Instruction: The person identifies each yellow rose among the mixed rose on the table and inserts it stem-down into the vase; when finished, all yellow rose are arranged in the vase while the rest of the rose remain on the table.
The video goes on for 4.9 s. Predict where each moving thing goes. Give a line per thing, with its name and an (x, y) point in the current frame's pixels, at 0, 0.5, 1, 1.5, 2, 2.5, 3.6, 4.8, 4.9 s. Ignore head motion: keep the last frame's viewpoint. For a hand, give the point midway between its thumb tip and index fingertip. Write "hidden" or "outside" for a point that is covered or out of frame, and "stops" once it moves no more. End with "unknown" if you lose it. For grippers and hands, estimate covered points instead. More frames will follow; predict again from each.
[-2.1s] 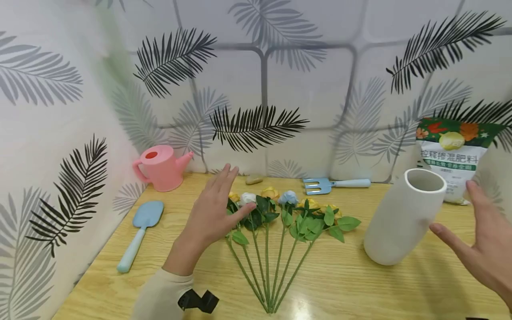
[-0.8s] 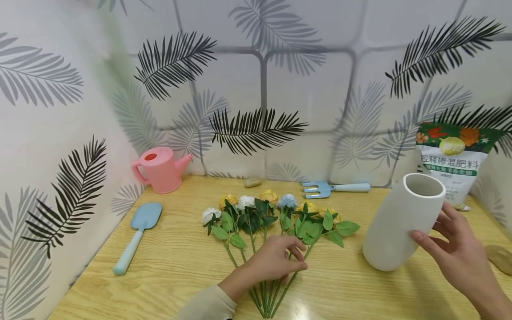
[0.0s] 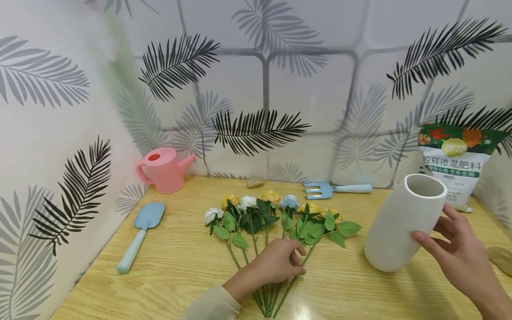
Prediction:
yellow rose with stem: (326, 229) (326, 230) (328, 229) (337, 196) (358, 171) (387, 138) (440, 46) (430, 87) (428, 90)
left hand: (303, 257) (301, 256) (304, 251) (316, 226) (335, 207) (362, 185) (416, 120) (406, 149) (405, 151)

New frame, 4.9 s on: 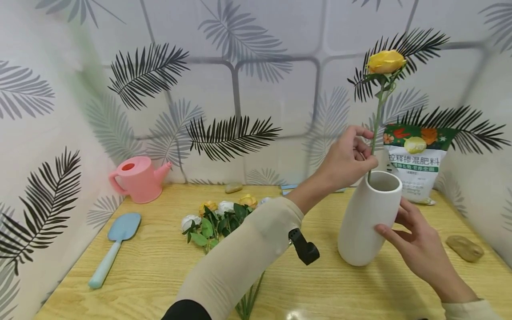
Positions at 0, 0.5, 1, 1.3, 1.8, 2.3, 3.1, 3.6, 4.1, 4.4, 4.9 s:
yellow rose with stem: (382, 94) (369, 101) (372, 103) (376, 107) (377, 112) (379, 118) (389, 164) (384, 169) (381, 172) stops
left hand: (365, 150) (366, 152) (368, 150) (368, 149) (369, 151) (369, 149) (369, 163) (364, 162) (352, 165) (346, 168) (321, 188)

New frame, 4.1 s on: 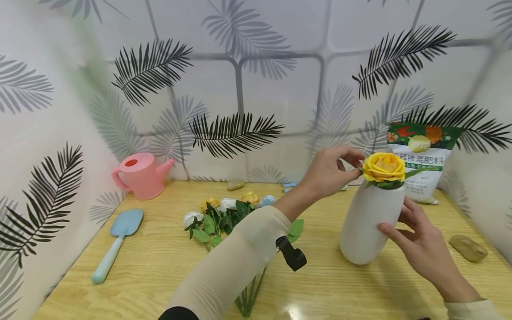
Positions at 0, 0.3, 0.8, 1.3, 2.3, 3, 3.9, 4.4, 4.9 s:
yellow rose with stem: (294, 228) (294, 228) (294, 228) (294, 228) (294, 228) (280, 230) (296, 203) (329, 152) (367, 101)
left hand: (355, 164) (349, 166) (323, 186) (295, 212) (278, 233) (277, 238) (290, 210) (317, 175) (357, 141)

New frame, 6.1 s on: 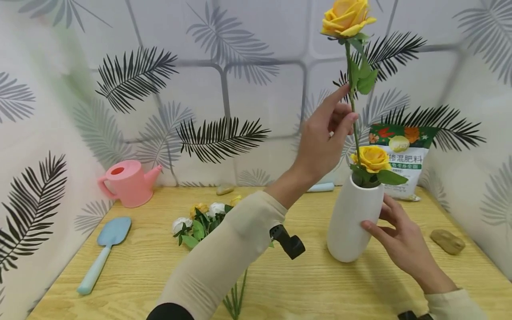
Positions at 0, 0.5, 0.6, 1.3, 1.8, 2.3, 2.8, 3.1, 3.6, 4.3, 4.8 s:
yellow rose with stem: (350, 69) (349, 92) (348, 99) (342, 117) (344, 128) (346, 131) (345, 132) (352, 144) stops
left hand: (348, 106) (345, 130) (344, 134) (341, 149) (343, 159) (344, 160) (344, 160) (343, 160) (343, 161) (341, 165) (318, 176)

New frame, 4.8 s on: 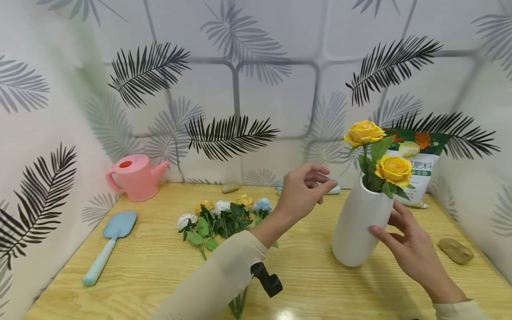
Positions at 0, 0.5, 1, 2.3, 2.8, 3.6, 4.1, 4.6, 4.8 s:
yellow rose with stem: (243, 215) (243, 215) (243, 215) (242, 216) (248, 203) (308, 154) (339, 127) (358, 103) (361, 96)
left hand: (328, 178) (283, 199) (249, 217) (245, 232) (253, 217) (304, 185) (331, 168) (348, 147) (351, 141)

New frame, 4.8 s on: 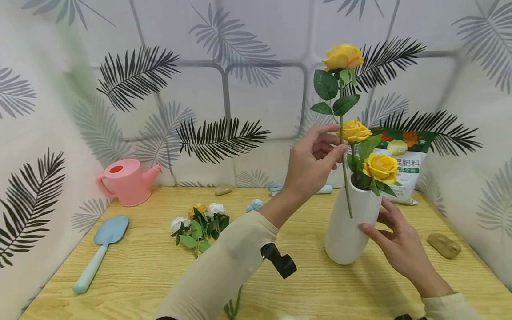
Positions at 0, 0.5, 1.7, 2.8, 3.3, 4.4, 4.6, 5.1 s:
yellow rose with stem: (342, 96) (345, 77) (327, 85) (322, 104) (319, 109) (321, 111) stops
left hand: (338, 140) (342, 121) (333, 124) (330, 139) (329, 142) stops

